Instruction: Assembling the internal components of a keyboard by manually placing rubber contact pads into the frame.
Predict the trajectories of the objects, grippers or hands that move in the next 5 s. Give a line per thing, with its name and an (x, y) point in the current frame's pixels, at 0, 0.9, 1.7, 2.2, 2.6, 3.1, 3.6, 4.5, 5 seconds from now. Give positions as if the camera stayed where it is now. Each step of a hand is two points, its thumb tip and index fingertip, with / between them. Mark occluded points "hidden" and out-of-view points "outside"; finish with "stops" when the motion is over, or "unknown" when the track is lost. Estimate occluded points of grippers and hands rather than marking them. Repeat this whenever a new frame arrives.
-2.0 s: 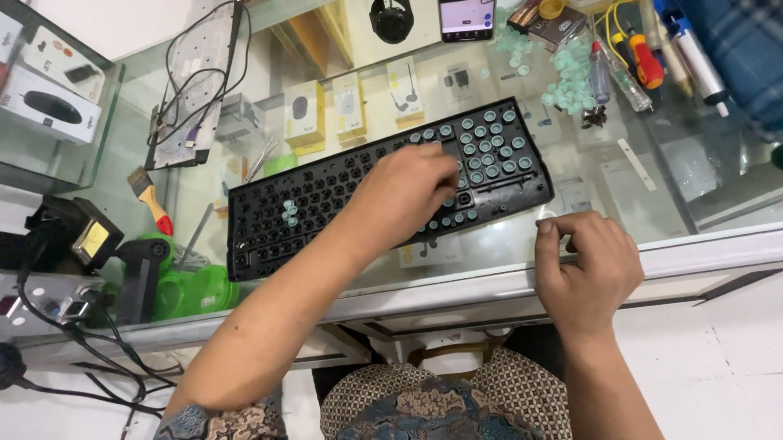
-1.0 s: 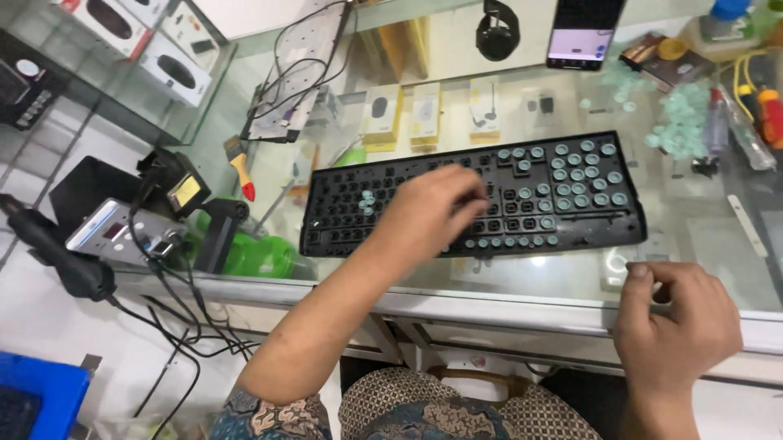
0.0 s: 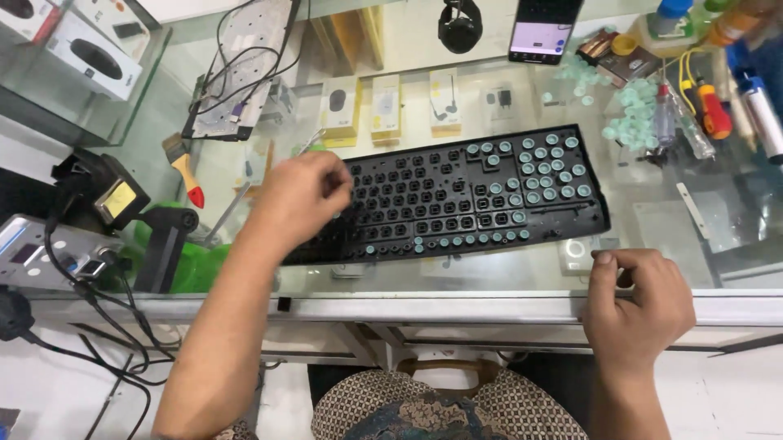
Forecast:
teal rubber contact pad: (346, 185) (480, 189) stops
teal rubber contact pad: hidden hidden (332, 197) (481, 201) stops
teal rubber contact pad: hidden hidden hidden hidden hidden (330, 202) (417, 223) (482, 219) (482, 219)
left hand: (342, 192)/(345, 188) (428, 182)/(427, 175) (330, 196)/(333, 192) (483, 199)/(478, 200) (404, 186)/(406, 176) (322, 209)/(330, 203) (417, 230)/(419, 223) (322, 202)/(334, 196) (321, 222)/(326, 215)

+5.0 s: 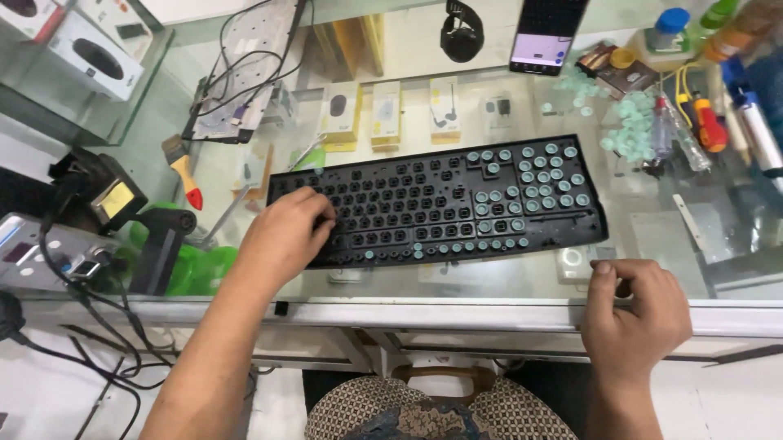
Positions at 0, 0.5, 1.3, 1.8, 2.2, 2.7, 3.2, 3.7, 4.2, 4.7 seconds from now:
teal rubber contact pad: (333, 221) (501, 207) stops
teal rubber contact pad: hidden hidden hidden (310, 163) (497, 225) (500, 225) (514, 224) stops
bunch of teal rubber pads: (631, 131) (631, 131) (631, 131) (631, 131) (631, 131) (631, 131) (633, 132) (634, 133) (662, 111) (450, 87)
left hand: (324, 226)/(329, 219) (493, 210)/(490, 207) (339, 156)/(351, 143) (312, 167)/(311, 166) (495, 225)/(493, 223) (501, 224)/(499, 226) (375, 292)/(381, 284) (351, 313)/(354, 303) (352, 297)/(355, 294) (342, 295)/(345, 293)
right hand: (612, 263)/(601, 277) (611, 263)/(603, 280) (611, 261)/(601, 281) (607, 260)/(599, 277) (608, 260)/(598, 276) (608, 263)/(595, 275) (680, 152)/(605, 120) (666, 162)/(622, 119) (664, 117)/(666, 110) (447, 92)/(442, 84)

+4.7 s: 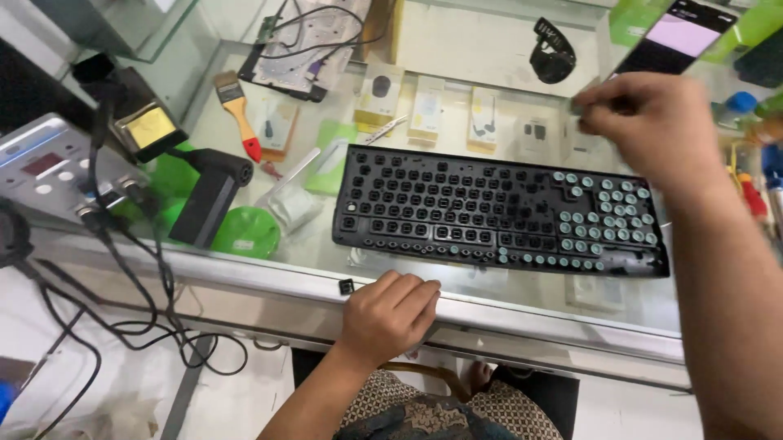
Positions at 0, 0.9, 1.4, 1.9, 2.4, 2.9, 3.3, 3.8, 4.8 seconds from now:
bunch of teal rubber pads: (585, 110) (404, 192) stops
small bunch of teal rubber pads: hidden hidden (719, 191) (692, 195) (704, 169) (433, 181) (419, 190) (419, 190) hidden
teal rubber contact pad: hidden hidden hidden hidden hidden hidden (397, 210) (345, 212) (544, 207)
left hand: (437, 287)/(436, 286) (425, 287)/(428, 284) (435, 285)/(432, 283) (441, 287)/(435, 284) (438, 288)/(437, 285) (431, 288)/(432, 286) (384, 220)/(395, 208) (338, 210)/(343, 206) (547, 197)/(546, 202)
right hand: (583, 114)/(578, 105) (489, 154)/(478, 141) (437, 182)/(422, 167) (700, 215)/(656, 183) (705, 180)/(699, 172) (452, 187)/(437, 184) (475, 171)/(462, 162) (617, 148)/(602, 132) (683, 166)/(674, 158)

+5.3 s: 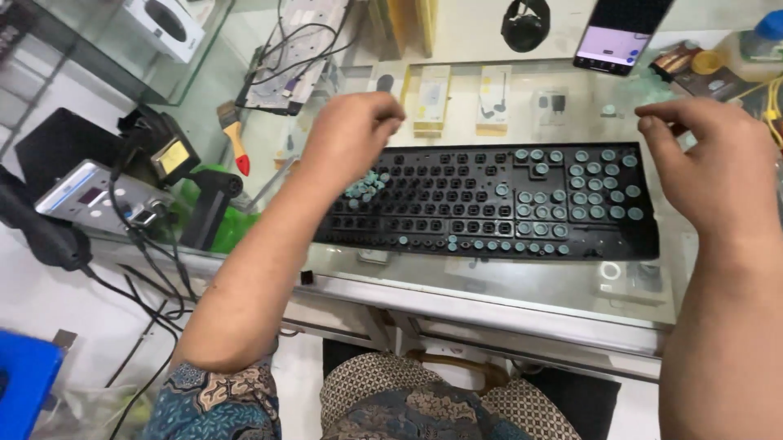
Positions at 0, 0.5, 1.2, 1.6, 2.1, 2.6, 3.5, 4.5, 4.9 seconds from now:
teal rubber contact pad: hidden (386, 176) (464, 161) (509, 151) (499, 154) stops
teal rubber contact pad: hidden hidden hidden hidden hidden (374, 174) (365, 170) (448, 235) (458, 236)
left hand: (396, 122)/(404, 121) (384, 175)/(390, 169) (462, 168)/(463, 162) (488, 147)/(504, 154) (475, 125)/(479, 119) (365, 180)/(378, 171) (358, 169)/(362, 167) (435, 237)/(454, 229) (423, 249)/(454, 236)
right hand: (651, 120)/(642, 115) (645, 121)/(637, 115) (645, 124)/(635, 117) (645, 124)/(636, 119) (643, 125)/(636, 119) (641, 130)/(633, 122) (640, 129)/(632, 122) (633, 132)/(629, 121) (634, 130)/(628, 122)

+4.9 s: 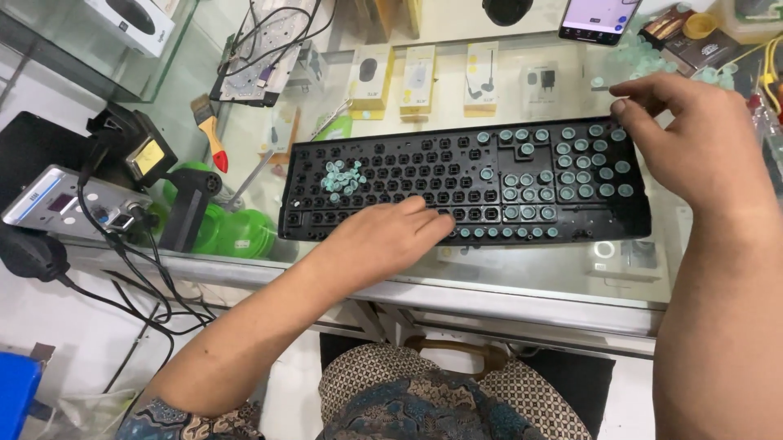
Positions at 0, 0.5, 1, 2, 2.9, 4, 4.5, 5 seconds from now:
teal rubber contact pad: (445, 225) (435, 228) (425, 230) (425, 230) (425, 230) (425, 230) (425, 230) hidden
left hand: (408, 241)/(439, 226) (422, 242)/(451, 225) (346, 163)/(357, 158) (343, 158)/(345, 150) (448, 228)/(447, 220) (445, 242)/(444, 240) (348, 186)/(351, 177) (417, 194)/(419, 191)
right hand: (622, 104)/(616, 95) (619, 107)/(615, 95) (616, 107)/(611, 95) (607, 107)/(603, 88) (609, 108)/(602, 97) (614, 110)/(603, 98) (618, 109)/(605, 100) (610, 114)/(602, 101)

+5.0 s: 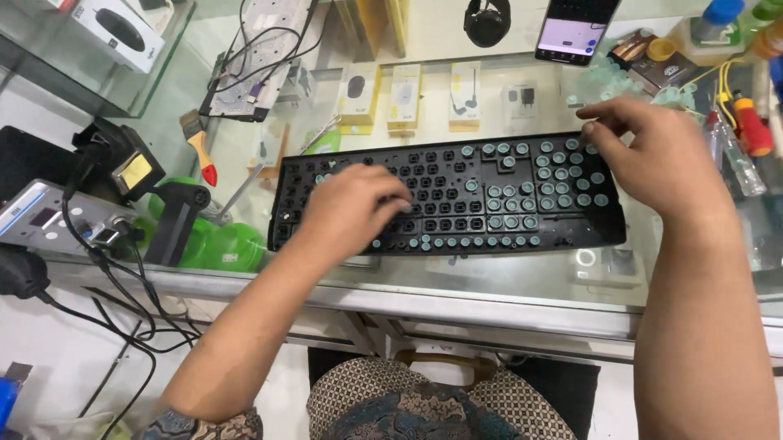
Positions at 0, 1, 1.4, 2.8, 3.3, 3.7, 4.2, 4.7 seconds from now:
left hand: (409, 206)/(411, 203) (451, 201)/(455, 197) (347, 189)/(352, 189) unknown
right hand: (589, 129)/(581, 117) (585, 134)/(578, 119) (586, 131)/(575, 118) (388, 338)/(396, 330) (431, 245)/(429, 246) (394, 244)/(396, 245) (391, 245)/(397, 249) (372, 268)/(399, 260)

